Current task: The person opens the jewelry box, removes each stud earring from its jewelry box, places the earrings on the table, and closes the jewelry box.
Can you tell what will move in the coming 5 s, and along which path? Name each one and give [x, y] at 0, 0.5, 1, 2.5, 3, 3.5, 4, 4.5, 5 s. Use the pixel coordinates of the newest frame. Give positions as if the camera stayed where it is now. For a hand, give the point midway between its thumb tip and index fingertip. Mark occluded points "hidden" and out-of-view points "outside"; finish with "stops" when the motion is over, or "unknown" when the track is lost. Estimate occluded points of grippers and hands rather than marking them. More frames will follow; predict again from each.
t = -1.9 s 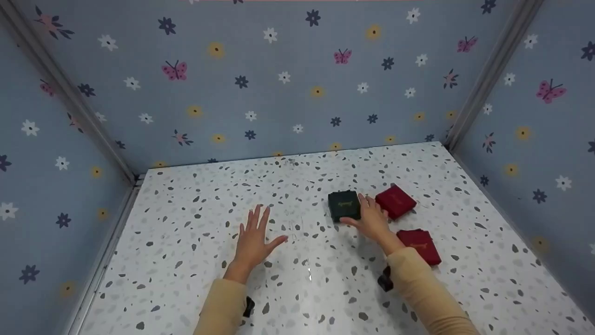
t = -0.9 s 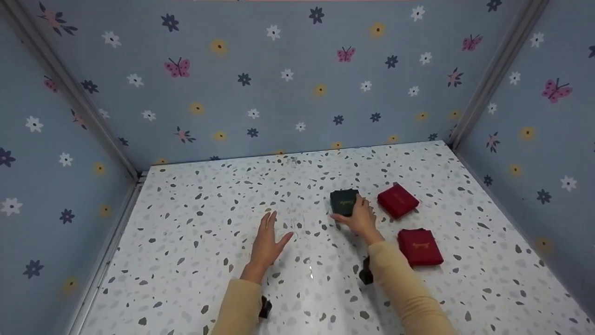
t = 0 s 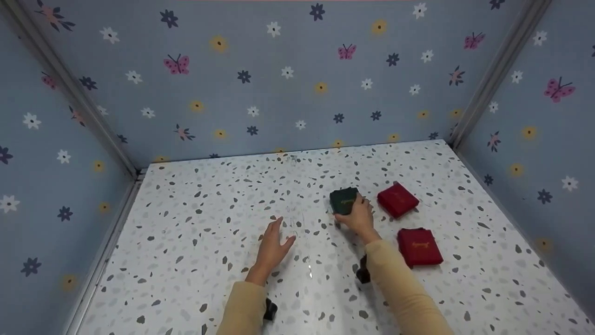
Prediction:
dark green jewelry box lid with gold lettering: [345, 200] [343, 201] [343, 203] [322, 243] [320, 257] [318, 264] stops
dark jewelry box base with black insert: hidden hidden [335, 216] [317, 259] [317, 275] [316, 282] stops
left hand: [281, 222] [282, 224] [281, 225] [292, 246] [295, 255] [296, 259] unknown
right hand: [340, 200] [341, 201] [342, 202] [321, 241] [317, 256] [315, 263] stops

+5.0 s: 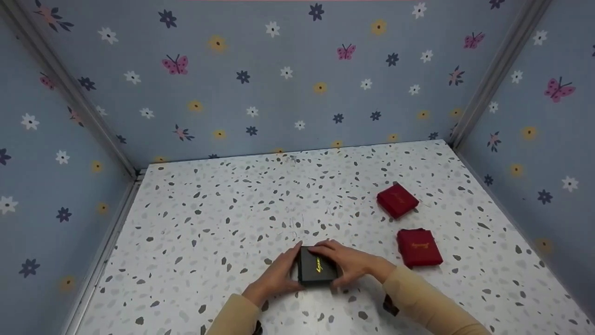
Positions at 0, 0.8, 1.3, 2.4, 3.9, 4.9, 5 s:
dark green jewelry box lid with gold lettering: [318, 264] [319, 263] [318, 262] [325, 259] [357, 258] stops
dark jewelry box base with black insert: [316, 283] [316, 282] [316, 282] [310, 274] [317, 265] stops
right hand: [314, 262] [314, 262] [315, 262] [323, 259] [355, 260] stops

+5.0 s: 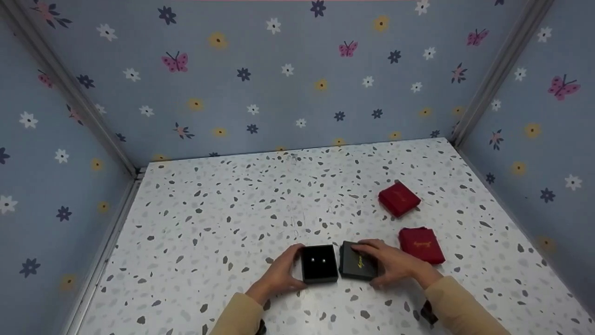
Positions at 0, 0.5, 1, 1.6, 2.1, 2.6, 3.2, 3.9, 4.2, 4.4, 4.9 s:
right hand: [355, 260] [352, 253] [347, 247] [334, 244] [325, 245] [319, 249] stops

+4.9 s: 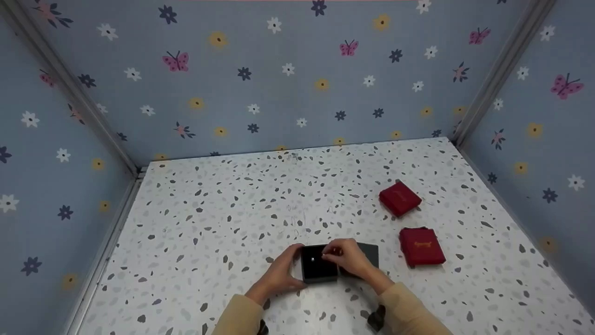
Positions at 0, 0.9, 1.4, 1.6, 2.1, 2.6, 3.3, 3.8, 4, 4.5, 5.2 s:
small stud earring: [324, 255] [324, 239] [324, 225] [325, 225] [323, 219] [320, 216] [315, 214] [313, 214] [314, 215] [314, 215] hidden
right hand: [316, 250] [317, 235] [319, 222] [319, 219] [319, 214] [314, 211] [310, 209] [308, 210] [309, 210] [309, 209] [306, 204]

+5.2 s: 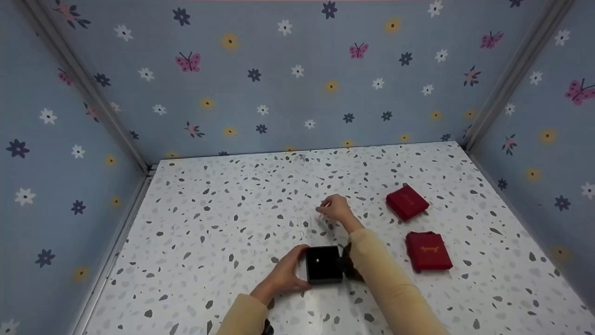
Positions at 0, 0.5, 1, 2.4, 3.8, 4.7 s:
right hand: [313, 205] [311, 205] [310, 215] [311, 251] stops

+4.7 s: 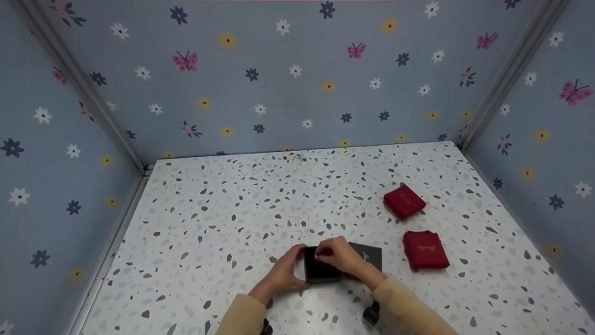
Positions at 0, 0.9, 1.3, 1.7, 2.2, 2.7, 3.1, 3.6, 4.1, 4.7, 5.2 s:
small stud earring: [316, 257] [312, 242] [311, 232] [315, 225] [320, 225] [318, 228] [319, 229] hidden hidden hidden hidden
right hand: [309, 252] [305, 236] [305, 227] [310, 220] [314, 220] [314, 221] [314, 222] [316, 220] [317, 219] [320, 227] [328, 234]

